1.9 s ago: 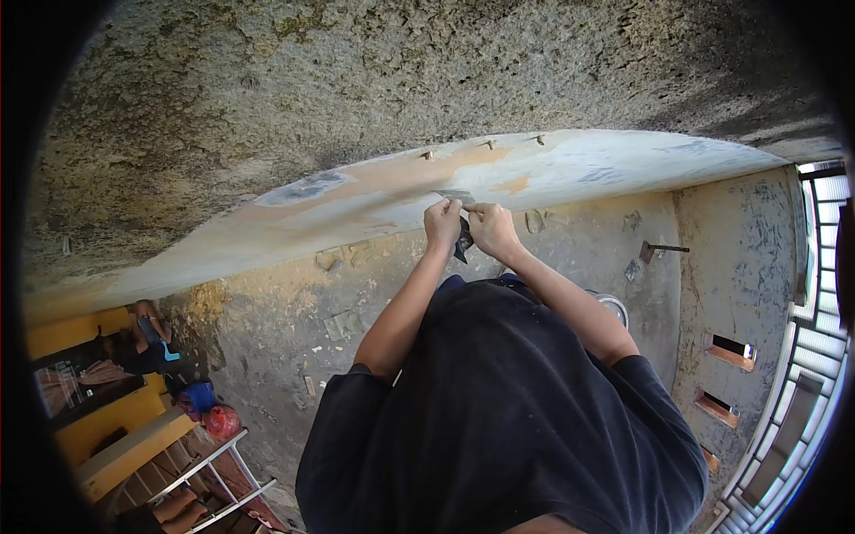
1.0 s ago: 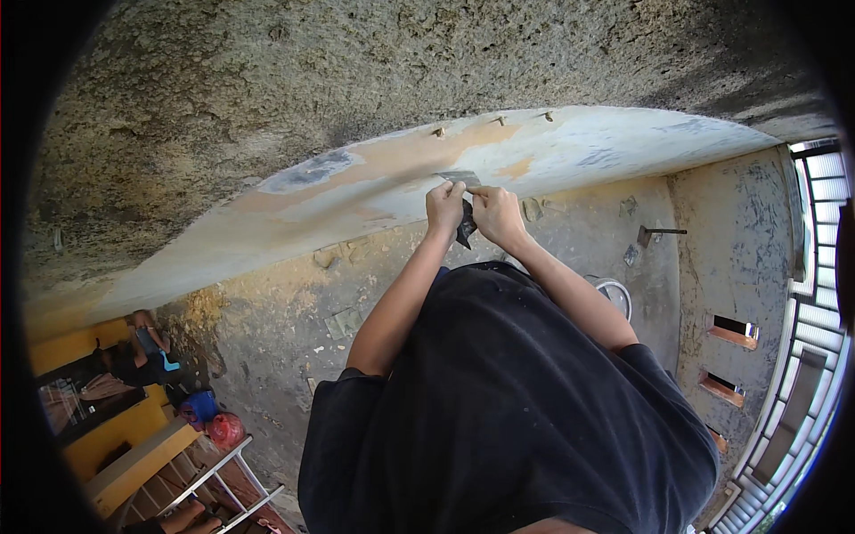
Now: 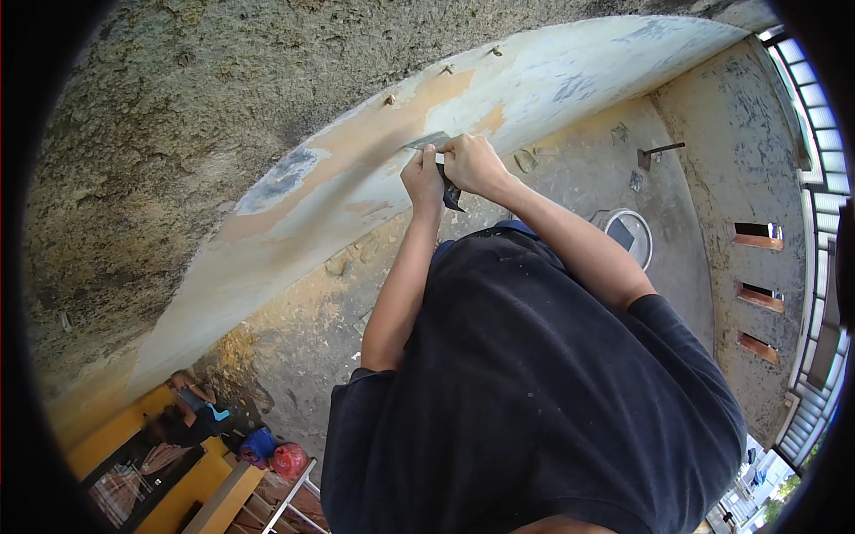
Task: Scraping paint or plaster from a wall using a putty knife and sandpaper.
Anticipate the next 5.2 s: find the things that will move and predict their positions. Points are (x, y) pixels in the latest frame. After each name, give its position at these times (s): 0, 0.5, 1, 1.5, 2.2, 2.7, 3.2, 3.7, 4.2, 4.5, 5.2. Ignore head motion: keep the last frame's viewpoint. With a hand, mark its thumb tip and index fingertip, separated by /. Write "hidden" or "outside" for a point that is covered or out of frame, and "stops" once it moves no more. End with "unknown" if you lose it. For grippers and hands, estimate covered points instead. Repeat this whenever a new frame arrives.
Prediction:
metal putty knife: (438, 144) (438, 147) (438, 146) (431, 148) (427, 157) (429, 154) (427, 155) (423, 153) (455, 144) (493, 122) (502, 102)
black sandpaper piece: (450, 191) (450, 193) (450, 193) (443, 194) (440, 199) (442, 196) (439, 192) (439, 193) (473, 192) (508, 176) (536, 140)
left hand: (428, 148)/(439, 161) (429, 150)/(439, 165) (430, 149)/(437, 167) (421, 153)/(428, 172) (417, 160)/(424, 177) (421, 154)/(425, 173) (418, 154)/(423, 173) (417, 155)/(422, 173) (452, 139)/(449, 154) (499, 119)/(462, 112) (518, 95)/(464, 93)
right hand: (447, 157)/(440, 155) (450, 157)/(444, 155) (452, 156)/(445, 155) (445, 158)/(437, 157) (439, 164)/(433, 165) (444, 156)/(436, 156) (443, 156)/(434, 153) (441, 159)/(430, 156) (471, 153)/(464, 147) (522, 135)/(509, 126) (532, 110)/(519, 103)

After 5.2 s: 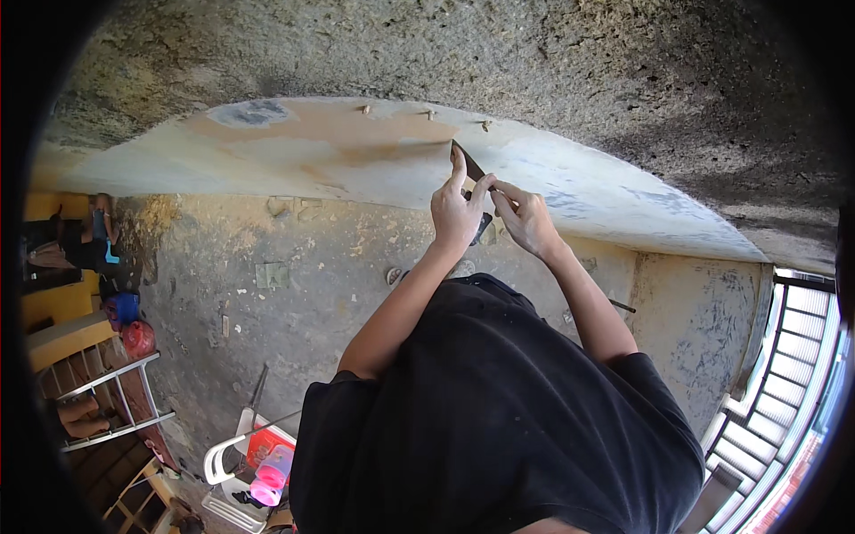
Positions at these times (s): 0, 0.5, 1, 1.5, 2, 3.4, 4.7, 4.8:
metal putty knife: (478, 174) (478, 171) (466, 164) (475, 168) (465, 169) (481, 169) (450, 159) (448, 159)
black sandpaper piece: (481, 224) (479, 224) (477, 214) (483, 220) (473, 221) (483, 223) (462, 210) (459, 209)
left hand: (495, 177)/(454, 144) (491, 175)/(455, 142) (483, 167)/(448, 146) (486, 171)/(450, 145) (476, 169)/(438, 145) (489, 169)/(452, 142) (466, 160)/(435, 140) (461, 158)/(431, 140)
right hand: (499, 197)/(494, 184) (495, 196)/(490, 181) (493, 189)/(486, 176) (496, 192)/(487, 179) (487, 189)/(476, 177) (501, 191)/(492, 176) (479, 183)/(469, 170) (476, 181)/(466, 168)

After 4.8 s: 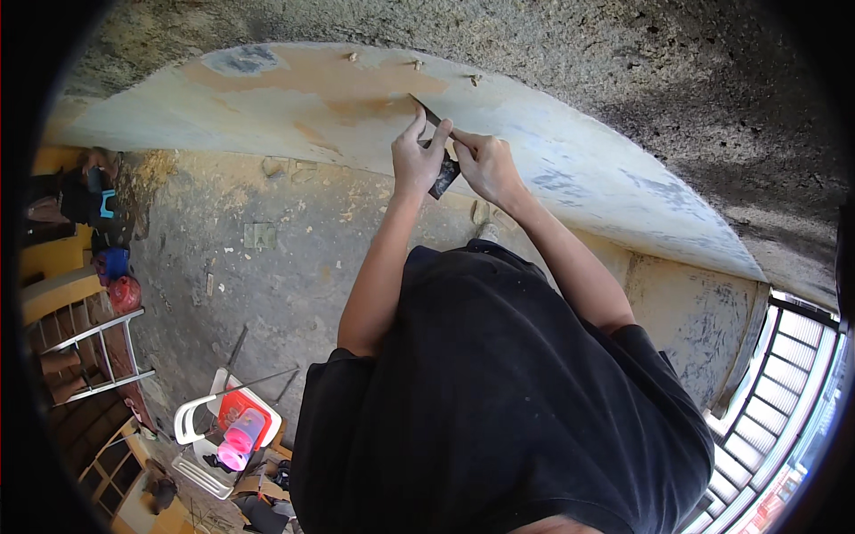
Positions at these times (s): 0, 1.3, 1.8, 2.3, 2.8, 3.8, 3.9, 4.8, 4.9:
metal putty knife: (438, 121) (440, 126) (465, 131) (444, 120) (445, 122) (429, 118) (439, 124) (432, 117) (427, 119)
black sandpaper piece: (445, 175) (446, 180) (467, 191) (449, 174) (451, 182) (433, 177) (445, 184) (438, 173) (434, 177)
left hand: (452, 122)/(424, 103) (456, 127)/(434, 112) (479, 136)/(447, 107) (460, 122)/(433, 104) (458, 127)/(433, 107) (441, 121)/(421, 100) (450, 123)/(428, 101) (441, 120)/(430, 105) (439, 120)/(429, 107)
right hand: (464, 145)/(456, 131) (464, 148)/(454, 136) (480, 153)/(473, 138) (472, 146)/(465, 130) (469, 153)/(464, 139) (449, 146)/(442, 130) (459, 150)/(452, 134) (458, 145)/(447, 132) (453, 147)/(441, 135)

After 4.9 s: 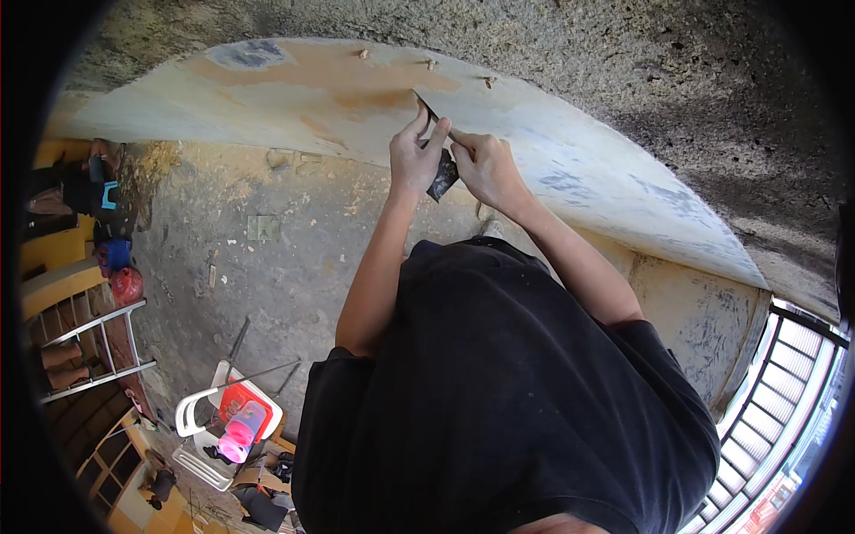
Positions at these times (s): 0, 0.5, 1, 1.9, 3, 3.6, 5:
metal putty knife: (437, 117) (426, 111) (452, 123) (461, 127) (424, 105) (471, 118) (471, 121)
black sandpaper piece: (442, 176) (436, 167) (459, 183) (467, 186) (441, 167) (474, 182) (477, 180)
left hand: (449, 119)/(438, 104) (441, 109)/(428, 97) (463, 125)/(442, 109) (474, 125)/(448, 100) (439, 109)/(419, 96) (484, 126)/(457, 108) (479, 123)/(454, 106)
right hand: (463, 147)/(451, 134) (450, 133)/(440, 118) (477, 150)/(469, 134) (486, 158)/(477, 141) (453, 135)/(445, 119) (496, 152)/(491, 137) (494, 153)/(485, 139)

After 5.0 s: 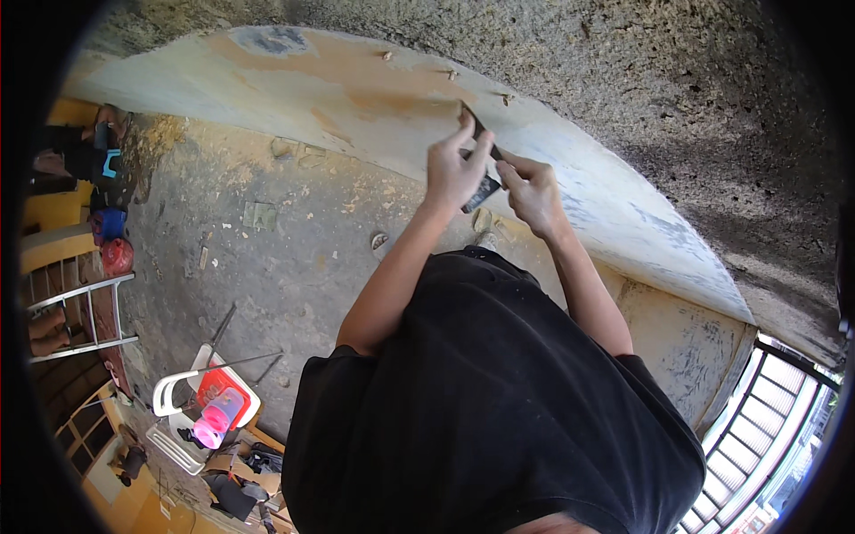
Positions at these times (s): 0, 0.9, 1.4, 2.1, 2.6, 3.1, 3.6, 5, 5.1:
metal putty knife: (482, 133) (461, 120) (490, 137) (472, 129) (474, 124) (452, 116) (488, 135) (464, 115) (471, 120)
black sandpaper piece: (481, 192) (462, 182) (485, 199) (471, 188) (473, 186) (454, 176) (484, 200) (461, 177) (466, 183)
left hand: (490, 137)/(467, 116) (477, 123)/(457, 107) (501, 140)/(476, 119) (477, 131)/(466, 123) (480, 128)/(468, 113) (460, 116)/(454, 103) (499, 141)/(477, 121) (473, 114)/(463, 97) (476, 121)/(468, 105)
right hand: (501, 167)/(494, 153) (491, 162)/(487, 144) (508, 176)/(500, 159) (495, 168)/(490, 150) (494, 163)/(488, 147) (475, 153)/(468, 136) (508, 173)/(500, 158) (487, 154)/(482, 136) (492, 161)/(487, 142)

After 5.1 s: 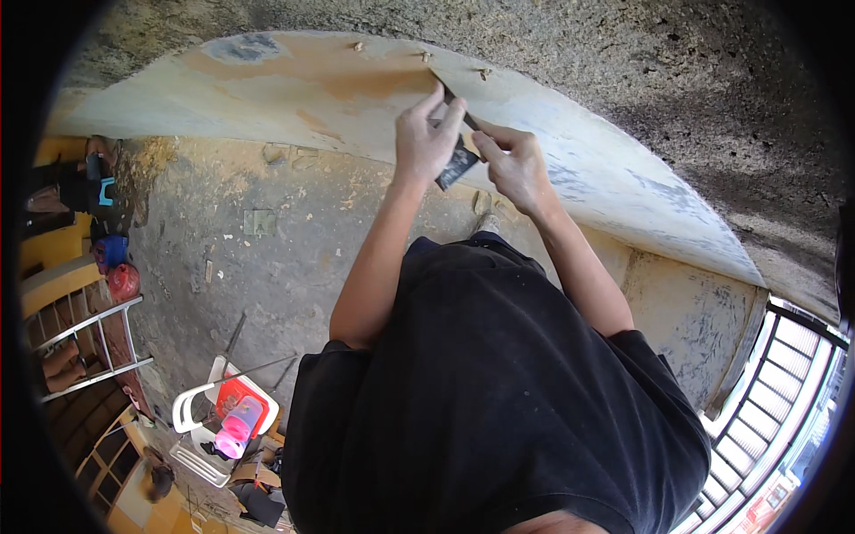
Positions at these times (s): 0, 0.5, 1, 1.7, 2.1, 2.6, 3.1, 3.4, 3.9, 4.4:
metal putty knife: (456, 100) (480, 110) (454, 94) (460, 96) (466, 99) (441, 96) (455, 101) (453, 98) (459, 109) (449, 101)
black sandpaper piece: (457, 164) (478, 177) (455, 161) (463, 165) (470, 168) (452, 161) (463, 170) (459, 165) (463, 176) (456, 168)
left hand: (461, 101)/(452, 86) (489, 107)/(467, 78) (465, 96)/(448, 77) (471, 97)/(450, 72) (469, 93)/(445, 73) (452, 99)/(434, 81) (466, 104)/(446, 86) (460, 99)/(450, 88) (462, 106)/(446, 87) (454, 101)/(447, 91)
right hand: (481, 139)/(475, 121) (497, 147)/(490, 133) (478, 134)/(468, 121) (483, 135)/(471, 131) (490, 133)/(479, 119) (471, 131)/(462, 111) (480, 138)/(472, 118) (480, 138)/(471, 121) (482, 145)/(474, 128) (472, 134)/(464, 121)

